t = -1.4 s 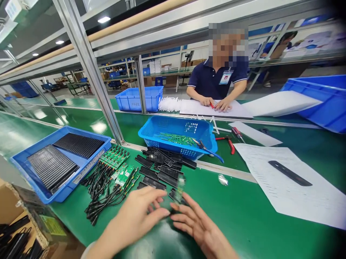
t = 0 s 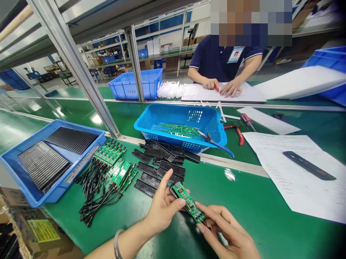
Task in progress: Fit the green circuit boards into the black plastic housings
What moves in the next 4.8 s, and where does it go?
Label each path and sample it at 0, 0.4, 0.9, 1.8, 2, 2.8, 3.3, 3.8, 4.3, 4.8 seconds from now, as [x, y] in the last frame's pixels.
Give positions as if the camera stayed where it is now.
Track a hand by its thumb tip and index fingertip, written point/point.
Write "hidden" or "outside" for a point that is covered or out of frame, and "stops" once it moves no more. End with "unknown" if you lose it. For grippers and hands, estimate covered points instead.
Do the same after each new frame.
green circuit board with cable: [188, 202] [187, 203] [184, 206] [193, 197] [183, 201] [177, 197] [180, 200] [178, 203] [188, 218] [188, 219]
black plastic housing: [187, 204] [185, 204] [183, 208] [196, 198] [183, 203] [177, 198] [181, 201] [181, 205] [191, 221] [191, 221]
left hand: [187, 201]/[169, 171] [188, 201]/[169, 169] [190, 204]/[171, 175] [183, 191]/[181, 177] [185, 193]/[186, 191] [179, 191]/[177, 184] [181, 197]/[179, 189] [185, 194]/[179, 185] [197, 219]/[194, 208] [191, 220]/[194, 210]
right hand: [201, 224]/[195, 205] [199, 224]/[192, 203] [189, 217]/[180, 204] [196, 208]/[191, 218] [186, 214]/[182, 216] [188, 217]/[189, 233] [189, 213]/[183, 215] [183, 233]/[193, 238] [196, 210]/[187, 201] [200, 213]/[190, 206]

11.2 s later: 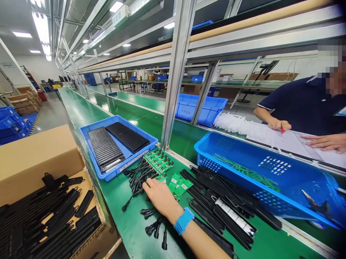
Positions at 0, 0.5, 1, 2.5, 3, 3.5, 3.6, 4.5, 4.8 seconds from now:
green circuit board with cable: hidden outside outside outside outside [258, 249] [259, 251] outside outside
black plastic housing: hidden hidden [219, 240] outside outside [253, 250] [254, 252] outside outside
right hand: [148, 190]/[146, 188] [202, 221]/[202, 228] outside unknown

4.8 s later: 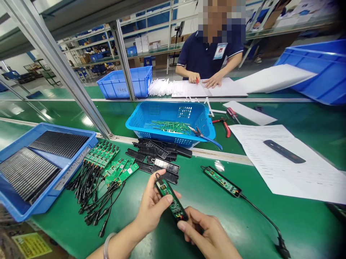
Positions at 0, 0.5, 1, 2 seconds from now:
green circuit board with cable: [171, 199] [177, 225] [178, 224] [186, 205]
black plastic housing: [171, 201] [179, 225] [179, 225] [187, 205]
left hand: [173, 194]/[163, 172] [180, 222]/[187, 195] [181, 223]/[186, 196] [186, 206]/[179, 188]
right hand: [176, 221]/[190, 237] [189, 213]/[178, 204] [188, 213]/[179, 212] [190, 212]/[184, 190]

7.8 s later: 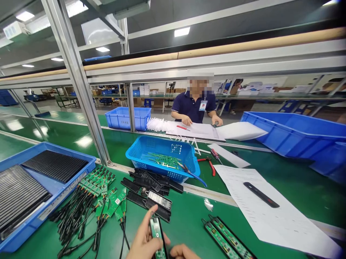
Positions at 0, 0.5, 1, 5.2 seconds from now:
green circuit board with cable: [157, 237] [168, 254] [169, 257] [219, 255]
black plastic housing: [158, 238] [170, 255] [170, 258] [218, 257]
green circuit board with cable: [121, 204] [121, 204] [121, 204] [161, 234]
left hand: [165, 244]/[157, 208] outside/[180, 238] outside/[178, 237] [164, 229]/[153, 207]

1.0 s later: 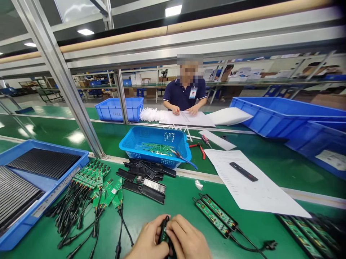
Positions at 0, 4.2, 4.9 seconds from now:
green circuit board with cable: [164, 234] [207, 226] [207, 226]
black plastic housing: [165, 235] [207, 228] [207, 228]
green circuit board with cable: [118, 195] [156, 216] [158, 220]
left hand: [169, 247]/[172, 216] [159, 211]/[148, 193] [159, 214]/[149, 196]

